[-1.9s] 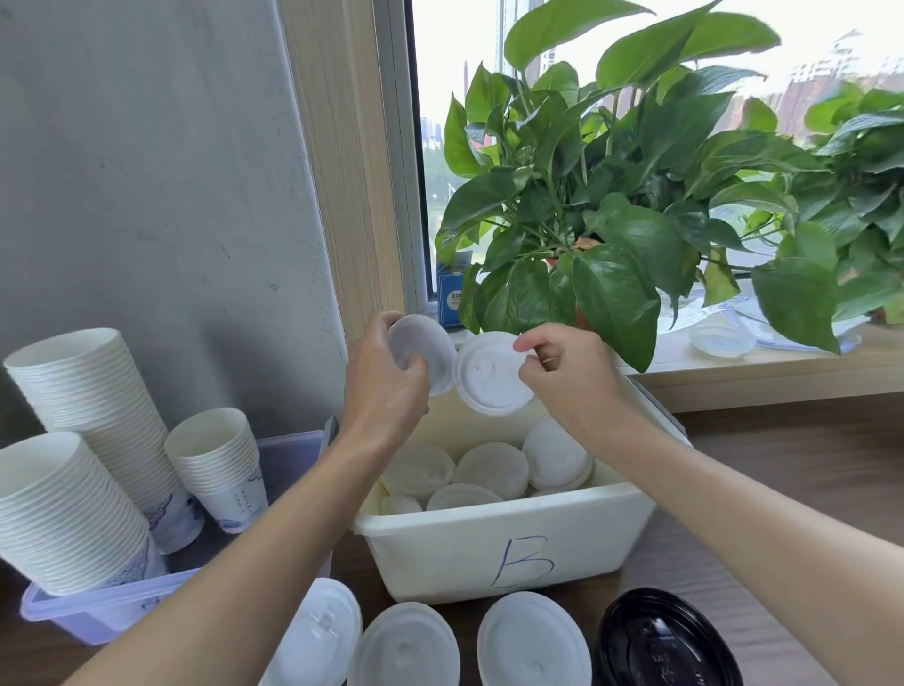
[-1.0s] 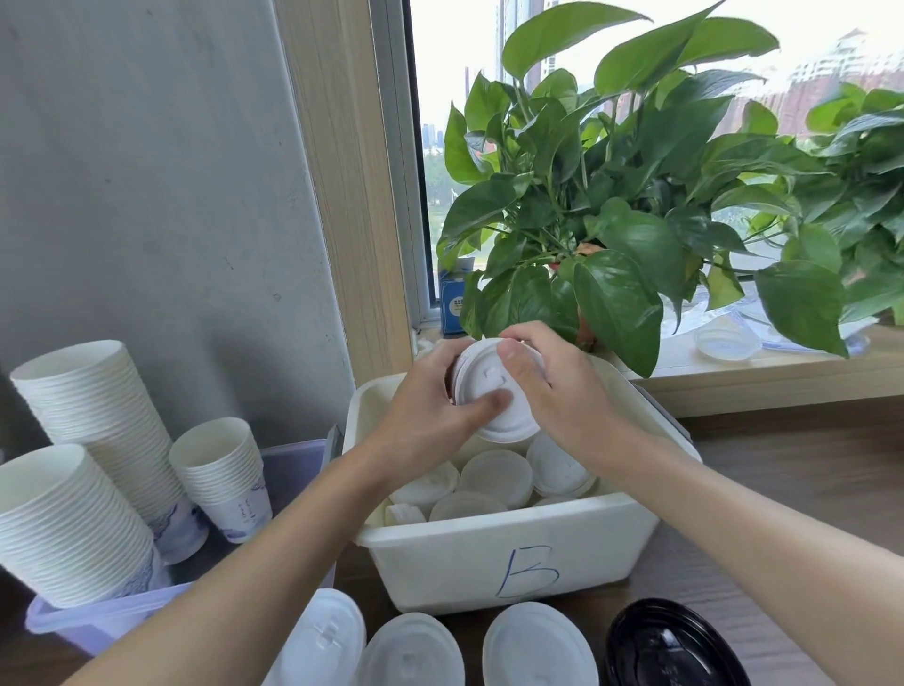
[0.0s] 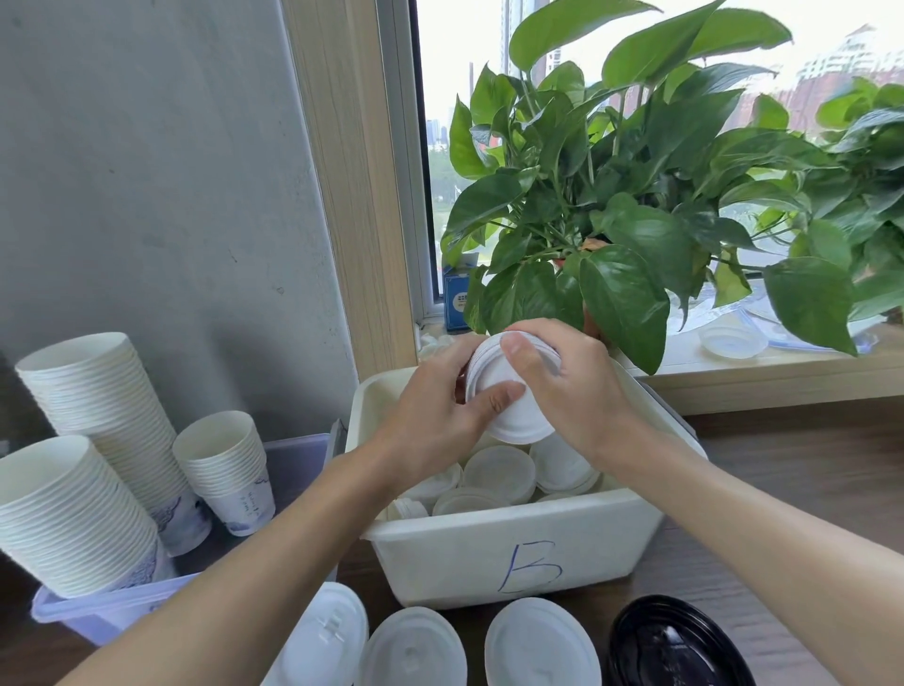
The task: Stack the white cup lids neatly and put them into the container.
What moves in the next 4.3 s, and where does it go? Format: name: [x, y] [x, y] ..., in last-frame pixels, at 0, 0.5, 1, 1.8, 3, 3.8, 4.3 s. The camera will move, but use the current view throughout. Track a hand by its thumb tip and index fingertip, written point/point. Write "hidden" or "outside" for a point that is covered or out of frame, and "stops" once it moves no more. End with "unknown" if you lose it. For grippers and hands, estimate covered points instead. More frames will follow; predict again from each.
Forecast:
left hand: [519, 376]/[513, 347] [519, 369]/[505, 336] [521, 393]/[514, 368] [510, 365]/[497, 351] [515, 385]/[508, 364] [517, 376]/[515, 360] [520, 378]/[503, 347]
right hand: [508, 333]/[497, 338] [535, 314]/[524, 336] [507, 335]/[500, 348] [514, 323]/[506, 345] [504, 338]/[495, 356] [507, 328]/[512, 344] [517, 328]/[516, 348]

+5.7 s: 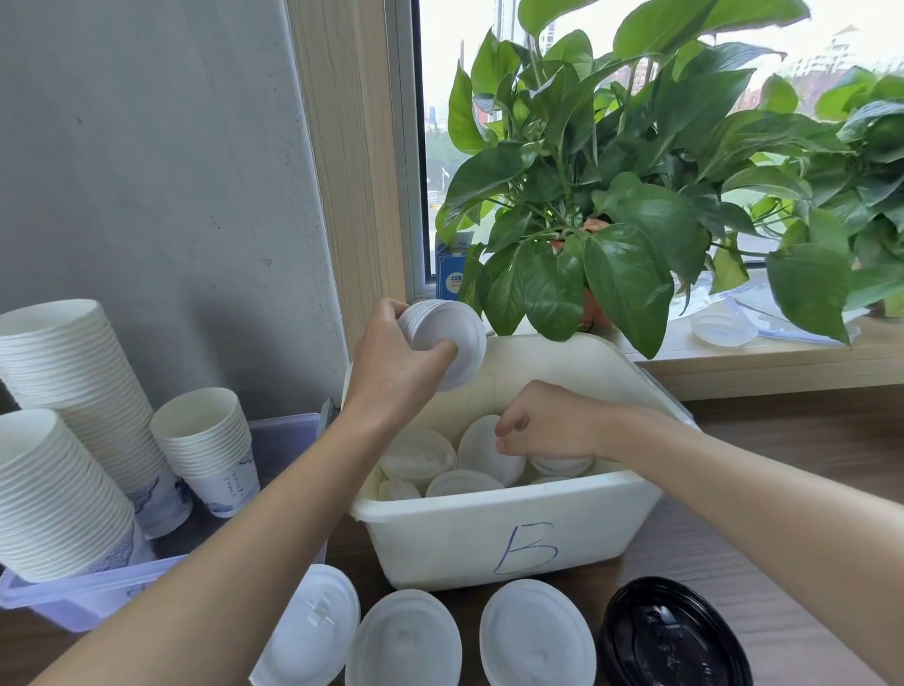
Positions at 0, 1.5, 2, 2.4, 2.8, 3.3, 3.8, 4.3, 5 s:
stack of white cup lids: [445, 342] [506, 358] [514, 346] [517, 353] [512, 352] [516, 359] [516, 357] [516, 351] [529, 348]
left hand: [452, 341]/[422, 308] [521, 368]/[505, 314] [527, 358]/[504, 316] [516, 361]/[513, 327] [508, 357]/[510, 318] [512, 353]/[515, 317] [517, 367]/[518, 334] [513, 360]/[510, 326] [526, 366]/[518, 322]
right hand: [497, 439]/[510, 436] [492, 322]/[499, 295] [508, 311]/[519, 287] [491, 323]/[506, 300] [487, 333]/[505, 304] [501, 319]/[503, 293] [501, 314]/[509, 309] [491, 327]/[510, 292] [509, 305]/[524, 298]

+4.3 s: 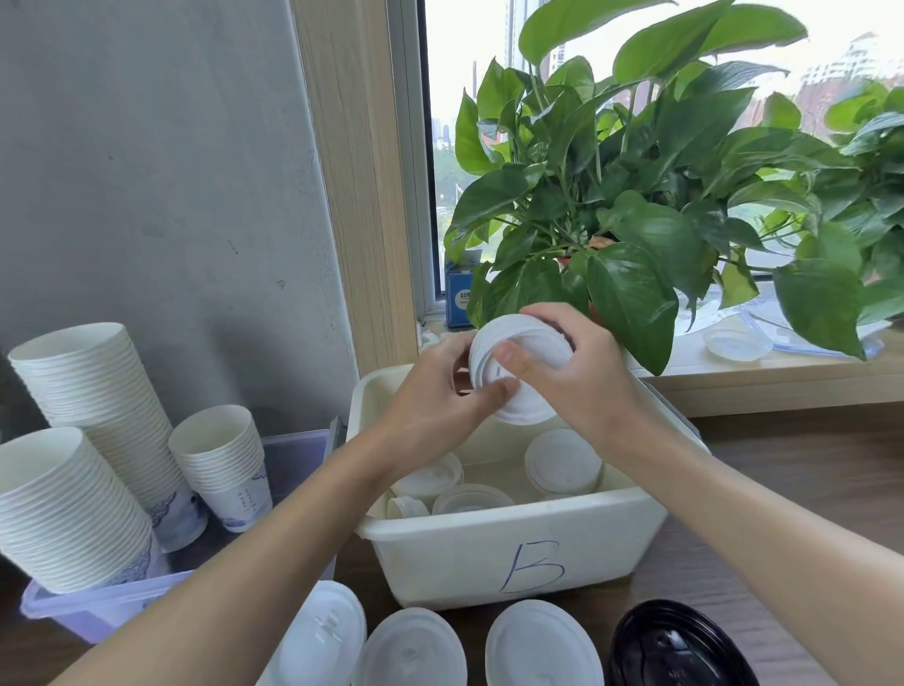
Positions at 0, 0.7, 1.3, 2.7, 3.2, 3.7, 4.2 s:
stack of white cup lids: [520, 369] [533, 366] [516, 377] [510, 389] [486, 386] [472, 386] [477, 390]
stack of white cup lids: [562, 463] [562, 463] [562, 463] [562, 463] [562, 463] [551, 460] [540, 462]
left hand: [517, 377]/[514, 343] [529, 384]/[522, 340] [515, 371]/[518, 362] [517, 384]/[511, 357] [489, 385]/[463, 346] [475, 384]/[448, 342] [480, 386]/[453, 341]
right hand: [494, 346]/[514, 311] [512, 324]/[528, 316] [503, 331]/[503, 327] [508, 336]/[499, 347] [522, 351]/[538, 388] [527, 472]/[526, 415] [525, 492]/[528, 419]

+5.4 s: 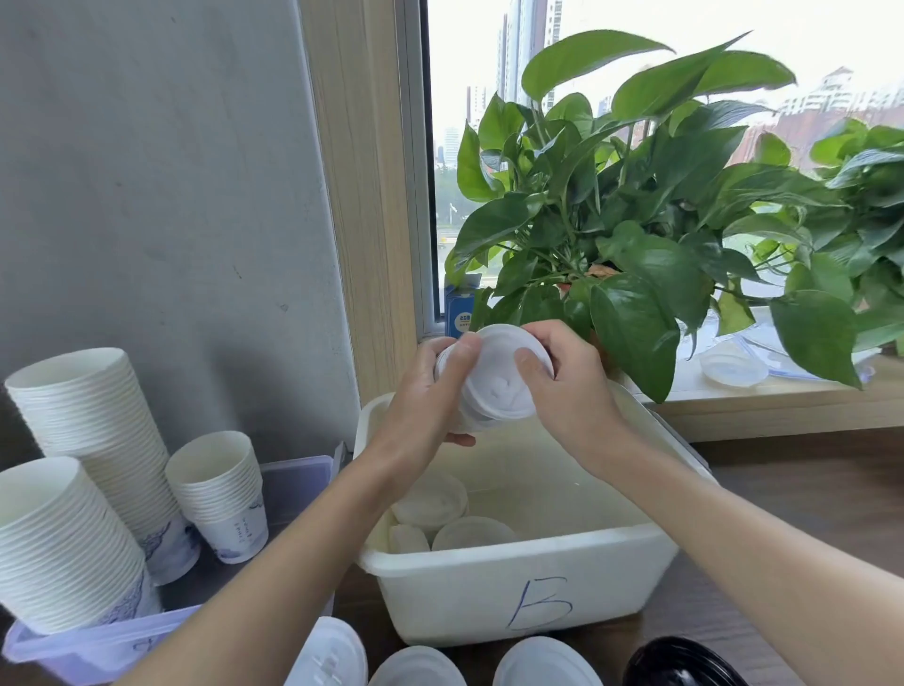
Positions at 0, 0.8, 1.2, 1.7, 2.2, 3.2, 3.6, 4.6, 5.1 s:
stack of white cup lids: [477, 379] [505, 385] [508, 387] [509, 386] [516, 395] [509, 380] [513, 388] [514, 388] [518, 400]
left hand: [472, 337]/[474, 339] [505, 390]/[485, 322] [503, 394]/[492, 335] [519, 407]/[489, 345] [521, 408]/[511, 356] [516, 394]/[506, 355] [514, 392]/[487, 334] [509, 402]/[501, 363] [517, 408]/[517, 367]
right hand: [519, 348]/[509, 339] [494, 349]/[498, 343] [494, 357]/[497, 341] [489, 359]/[499, 331] [483, 363]/[499, 339] [501, 337]/[504, 335] [505, 344]/[501, 340] [501, 343]/[500, 333] [510, 338]/[501, 347]

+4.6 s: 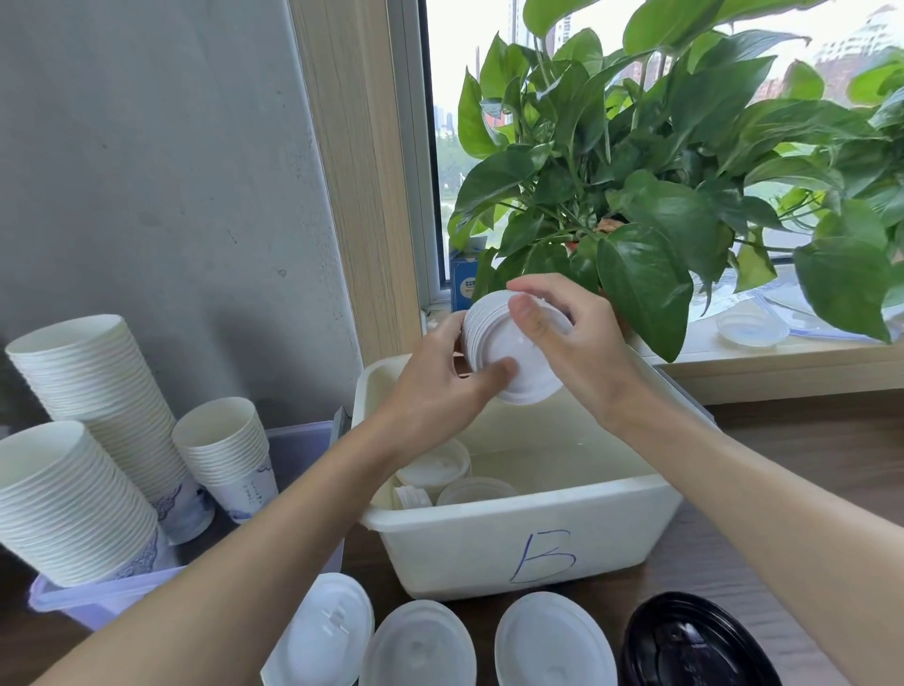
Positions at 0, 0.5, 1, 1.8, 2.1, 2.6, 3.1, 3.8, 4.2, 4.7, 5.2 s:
stack of white cup lids: [516, 347] [519, 359] [519, 357] [519, 336] [515, 363] [512, 364] [536, 362] [578, 435] [573, 438] [560, 445] [560, 445]
left hand: [511, 362]/[503, 322] [519, 366]/[520, 326] [524, 356]/[492, 312] [527, 358]/[486, 323] [505, 347]/[504, 322] [503, 356]/[504, 335] [528, 356]/[517, 367] [559, 421]/[550, 428] [559, 416]/[535, 417] [438, 373]/[432, 355] [426, 399]/[422, 381]
right hand: [500, 297]/[501, 290] [510, 292]/[502, 304] [511, 285]/[500, 288] [531, 274]/[518, 292] [499, 309]/[495, 311] [506, 300]/[485, 311] [531, 322]/[526, 328] [594, 391]/[589, 339] [594, 393]/[586, 346] [487, 410]/[479, 391] [417, 464]/[439, 432]

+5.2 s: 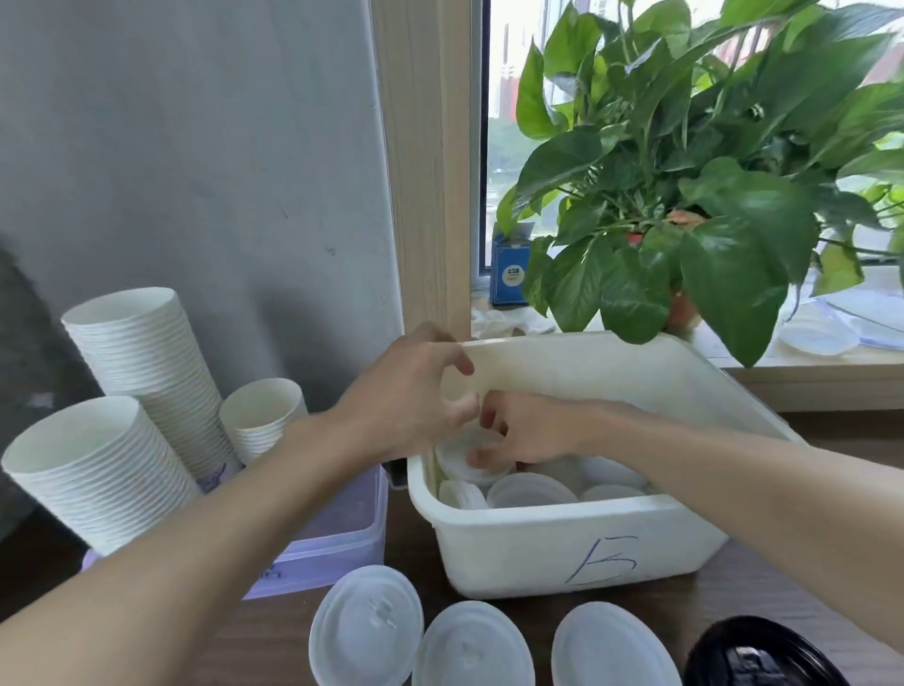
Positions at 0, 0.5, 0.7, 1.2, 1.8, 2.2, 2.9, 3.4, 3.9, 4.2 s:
short stack of white cup lids: [470, 453] [475, 445] [490, 429] [541, 330] [548, 344] [570, 352] [562, 346] [569, 334] [555, 354] [561, 363]
left hand: [481, 392]/[475, 373] [480, 388]/[478, 364] [479, 374]/[475, 350] [526, 296]/[528, 329] [553, 325]/[542, 312] [602, 352]/[572, 325] [573, 341]/[558, 318] [569, 334]/[552, 311] [567, 326]/[565, 332] [576, 341]/[579, 350]
right hand: [464, 458]/[483, 425] [481, 451]/[495, 414] [502, 428]/[515, 386] [557, 339]/[573, 298] [568, 288]/[551, 289] [585, 274]/[577, 310] [571, 287]/[565, 298] [603, 261]/[605, 317] [576, 284]/[594, 336] [574, 282]/[594, 344]

